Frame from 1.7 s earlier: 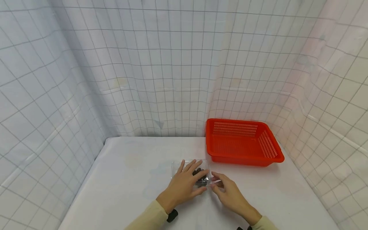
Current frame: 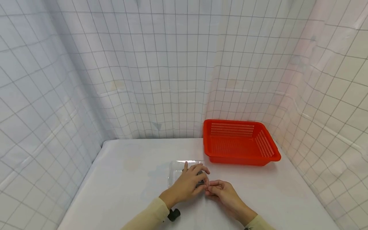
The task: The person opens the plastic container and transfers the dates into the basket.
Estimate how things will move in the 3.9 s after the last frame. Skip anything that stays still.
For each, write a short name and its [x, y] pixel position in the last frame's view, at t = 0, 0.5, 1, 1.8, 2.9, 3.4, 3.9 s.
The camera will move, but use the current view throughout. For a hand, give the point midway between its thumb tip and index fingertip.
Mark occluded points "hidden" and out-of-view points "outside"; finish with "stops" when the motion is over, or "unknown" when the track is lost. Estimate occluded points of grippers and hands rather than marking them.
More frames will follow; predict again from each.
left hand: [200, 185] [199, 182] [198, 184] [198, 187] [198, 181] [185, 179] [177, 179]

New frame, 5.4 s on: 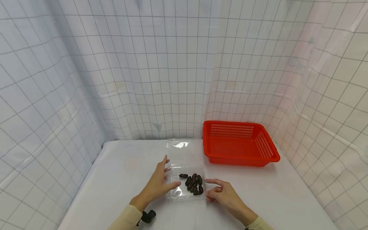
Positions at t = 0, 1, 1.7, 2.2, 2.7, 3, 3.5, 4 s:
dark brown date: [183, 176] [183, 176] [183, 176] [183, 176] [183, 179] [181, 182] [179, 184] [177, 183]
left hand: [168, 168] [169, 177] stops
right hand: [199, 188] [200, 187] [194, 178] [182, 178] [176, 181] [174, 182] [173, 185] [172, 186]

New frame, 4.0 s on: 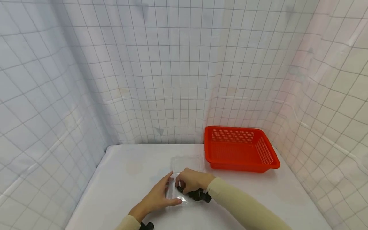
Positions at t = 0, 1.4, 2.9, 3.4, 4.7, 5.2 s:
dark brown date: [180, 189] [185, 180] [216, 143] [217, 142] hidden hidden
right hand: [174, 191] [178, 181] [210, 144] [211, 144] [204, 147] [194, 158]

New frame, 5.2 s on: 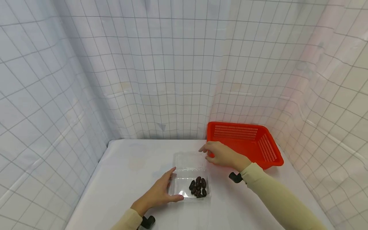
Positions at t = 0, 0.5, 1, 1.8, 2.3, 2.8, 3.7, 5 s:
dark brown date: [198, 180] [198, 180] [199, 180] [198, 182] [196, 179] [198, 172] [210, 149] [214, 136]
right hand: [197, 155] [188, 171] [187, 184] [189, 186] [188, 181] [191, 175] [203, 153] [212, 141]

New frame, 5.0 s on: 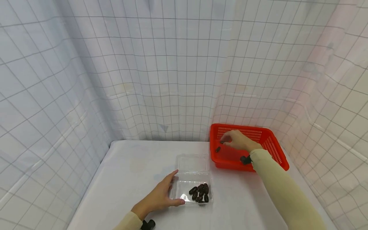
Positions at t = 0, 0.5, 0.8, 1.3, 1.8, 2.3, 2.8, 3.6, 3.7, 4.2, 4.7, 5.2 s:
dark brown date: [222, 142] [224, 141] [240, 157] stops
right hand: [216, 143] [218, 143] [218, 142] [218, 143] [213, 145] [206, 153] [198, 167] [186, 189] stops

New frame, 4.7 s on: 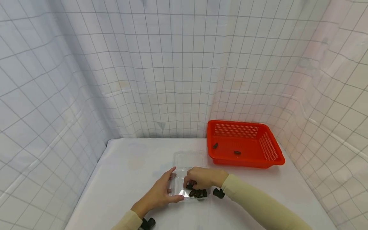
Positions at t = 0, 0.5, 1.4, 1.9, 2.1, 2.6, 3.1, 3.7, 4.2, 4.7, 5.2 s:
dark brown date: [190, 187] [190, 186] [194, 176] [202, 169] [204, 166] [209, 160] [215, 152] [221, 145] [223, 142] [224, 142] [221, 146]
right hand: [182, 188] [183, 187] [188, 179] [195, 171] [198, 168] [202, 162] [209, 154] [215, 146] [216, 144] stops

